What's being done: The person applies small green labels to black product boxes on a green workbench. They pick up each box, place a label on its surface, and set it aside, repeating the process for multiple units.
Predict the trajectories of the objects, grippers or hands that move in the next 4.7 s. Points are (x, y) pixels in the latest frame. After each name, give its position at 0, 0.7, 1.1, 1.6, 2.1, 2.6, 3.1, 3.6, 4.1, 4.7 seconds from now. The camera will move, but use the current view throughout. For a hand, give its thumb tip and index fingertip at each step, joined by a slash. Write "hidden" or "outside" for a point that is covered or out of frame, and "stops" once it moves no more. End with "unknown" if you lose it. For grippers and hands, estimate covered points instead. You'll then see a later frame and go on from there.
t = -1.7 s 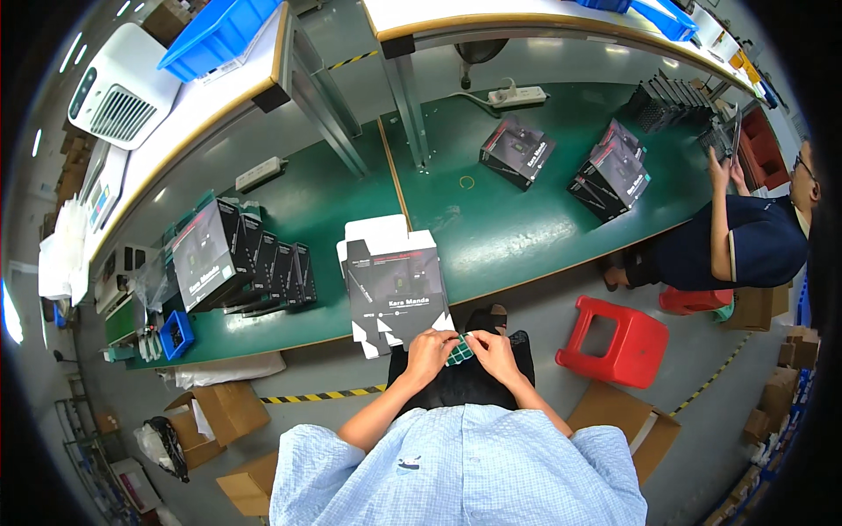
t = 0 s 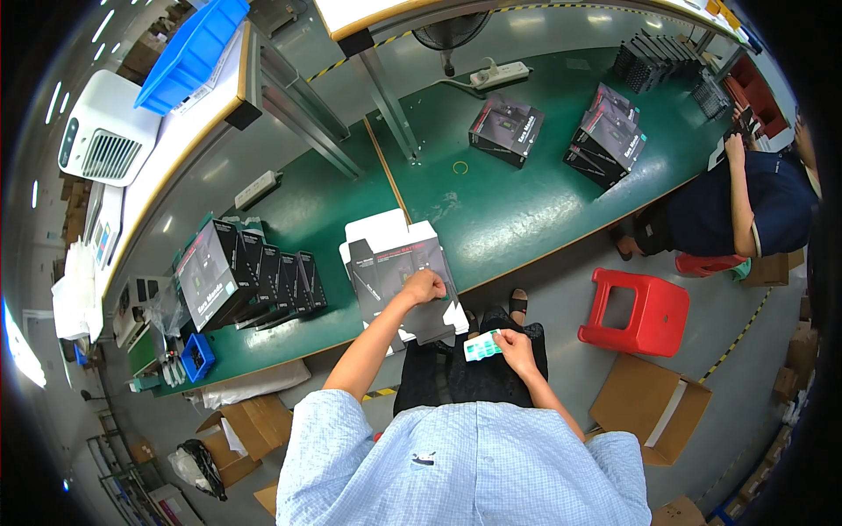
sheet of green labels: (482, 346) (484, 345) (483, 344) (474, 339) (515, 317) (640, 263) (638, 193) (640, 183) (531, 260) (526, 243)
flat unfolded black carton: (401, 274) (401, 274) (401, 274) (400, 284) (472, 234) (651, 161) (656, 120) stops
stack of flat black cartons: (387, 287) (387, 287) (387, 287) (387, 287) (387, 287) (387, 287) (387, 287) (387, 287) (387, 287) (417, 284)
black product box: (610, 137) (610, 137) (610, 137) (610, 137) (610, 137) (610, 137) (610, 139) (603, 149) (487, 216) (506, 220)
small green label: hidden hidden hidden (430, 309) (528, 271) (701, 180) hidden hidden hidden hidden
left hand: (442, 294)/(439, 291) (442, 295)/(439, 294) (442, 289)/(436, 280) (379, 311)/(349, 311) (430, 278)/(416, 261) (656, 171)/(644, 164) (604, 169)/(567, 165) (589, 164)/(571, 172) (470, 232)/(450, 245) (392, 310)/(370, 312)
right hand: (495, 335)/(494, 337) (498, 335)/(497, 336) (497, 333)/(497, 334) (484, 327)/(485, 324) (526, 303)/(525, 301) (652, 257)/(647, 256) (651, 184)/(644, 176) (648, 164)/(635, 152) (537, 243)/(536, 245) (532, 227)/(531, 231)

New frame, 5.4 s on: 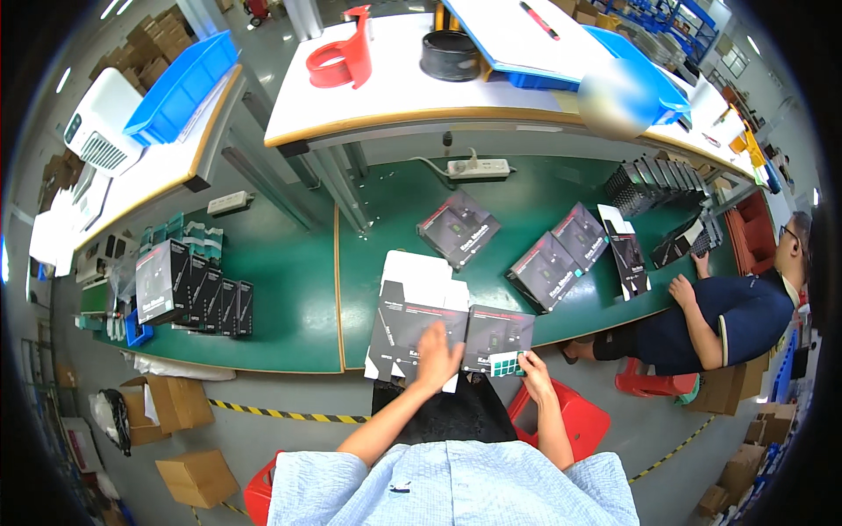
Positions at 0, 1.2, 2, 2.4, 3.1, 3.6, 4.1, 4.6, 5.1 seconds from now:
sheet of green labels: (507, 364) (296, 350) (490, 227) (475, 295) (438, 354) (437, 365) (439, 365) stops
black product box: (499, 339) (270, 303) stops
black product box: (458, 229) (458, 229) (458, 229) (444, 244) (408, 301) stops
left hand: (460, 348)/(438, 323) (281, 326)/(262, 312) (461, 256)/(439, 248) (421, 279)/(403, 254) (438, 349)/(437, 331) (437, 355)/(437, 347) stops
right hand: (521, 356)/(517, 356) (294, 338)/(294, 336) (502, 219)/(498, 221) (492, 278)/(485, 272) (449, 345)/(447, 346) (453, 352)/(450, 348) stops

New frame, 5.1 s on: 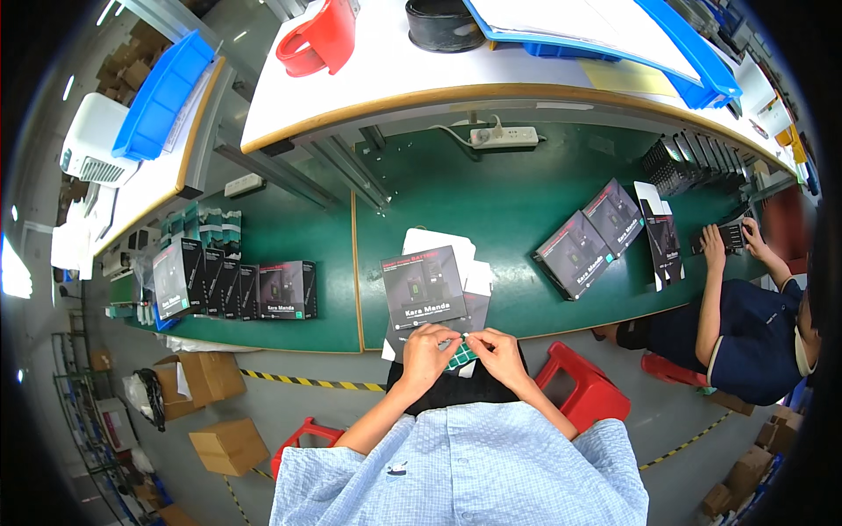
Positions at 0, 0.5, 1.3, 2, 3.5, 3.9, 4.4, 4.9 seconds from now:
sheet of green labels: (459, 352) (461, 353) (463, 351) (478, 352) (478, 353) (478, 353) (471, 348) (452, 335)
small green label: hidden hidden (463, 340) (458, 307) (458, 312) (457, 311) (459, 310) (459, 299)
left hand: (456, 342)/(454, 336) (458, 343)/(455, 338) (458, 344)/(457, 337) (453, 305)/(451, 304) (458, 313)/(451, 308) (454, 301)/(447, 294) (445, 302)/(442, 285) (402, 314)/(398, 306)
right hand: (470, 341)/(470, 337) (471, 342)/(470, 337) (470, 339)/(465, 340) (497, 343)/(490, 345) (497, 344)/(491, 346) (496, 343)/(490, 346) (484, 332)/(483, 335) (461, 316)/(460, 320)

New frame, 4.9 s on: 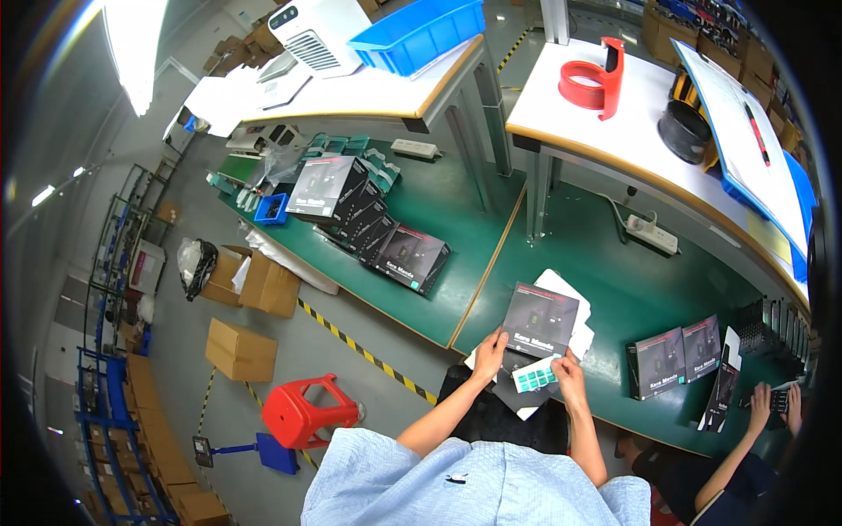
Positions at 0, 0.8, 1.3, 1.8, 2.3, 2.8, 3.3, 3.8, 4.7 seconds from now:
sheet of green labels: (535, 375) (414, 317) (417, 307) (420, 311) (443, 354) (443, 356) (440, 353) (449, 354) (439, 361)
black product box: (410, 256) (408, 266) (407, 273) (399, 272) (390, 272) stops
black product box: (539, 321) (413, 253) (409, 245) (402, 243) stops
small green label: (559, 348) (421, 287) (422, 276) (416, 272) stops
left hand: (504, 335)/(502, 327) (391, 265)/(387, 259) (400, 266)/(391, 257) (396, 284)/(387, 258) (411, 326)/(405, 300) (410, 330)/(410, 303) (373, 252)/(347, 222) (384, 263)/(353, 232) (371, 264)/(349, 235)
right hand: (553, 364)/(549, 366) (428, 304)/(428, 304) (427, 291)/(428, 291) (428, 295)/(429, 297) (448, 340)/(452, 341) (448, 341)/(453, 342) (447, 339)/(452, 338) (451, 339)/(458, 339) (443, 347)/(448, 346)

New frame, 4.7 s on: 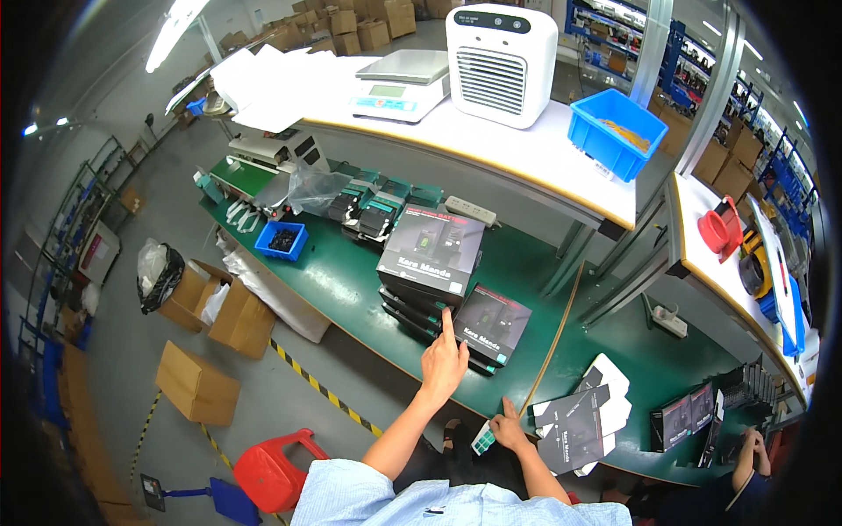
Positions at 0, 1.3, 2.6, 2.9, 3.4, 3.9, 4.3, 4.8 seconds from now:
sheet of green labels: (484, 438) (485, 445) (488, 444) (489, 445) (481, 440) (479, 438) (480, 438) (498, 457)
left hand: (463, 347)/(443, 312) (463, 351)/(448, 316) (455, 369)/(433, 338) (451, 372)/(436, 339) (440, 367)/(431, 342) (431, 374)/(434, 339) (431, 372)/(437, 341) (481, 385)/(491, 365)
right hand: (491, 424)/(492, 422) (492, 432)/(495, 430) (495, 431)/(498, 427) (496, 431)/(499, 428) (489, 426)/(492, 425) (486, 424)/(489, 424) (487, 423)/(490, 422) (515, 448)/(513, 446)

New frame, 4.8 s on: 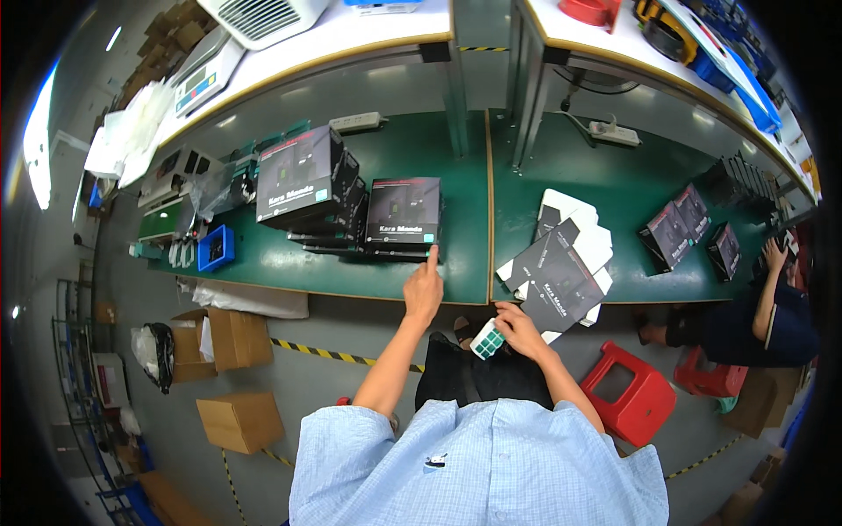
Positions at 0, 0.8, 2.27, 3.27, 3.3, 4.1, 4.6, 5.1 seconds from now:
sheet of green labels: (487, 341) (559, 325) (656, 270) (429, 273) (433, 270) (683, 222) (678, 227) (652, 219)
stack of flat black cartons: (558, 267) (553, 266) (560, 240) stops
black product box: (666, 237) (666, 237) (638, 221) (390, 209) (393, 206) stops
black product box: (692, 213) (692, 213) (692, 213) (692, 213) (692, 213) (678, 217) (666, 223) (640, 215)
left hand: (432, 276)/(430, 251) (522, 305)/(486, 279) (613, 243)/(593, 237) (375, 233)/(356, 240) (376, 233)/(358, 238) (646, 256)/(629, 242) (650, 211)/(626, 196) (621, 222)/(599, 205)
right hand: (498, 324)/(498, 323) (574, 322)/(567, 321) (663, 254)/(659, 256) (436, 248)/(434, 254) (438, 248)/(436, 254) (696, 220)/(692, 223) (689, 233)/(678, 235) (664, 224)/(651, 220)

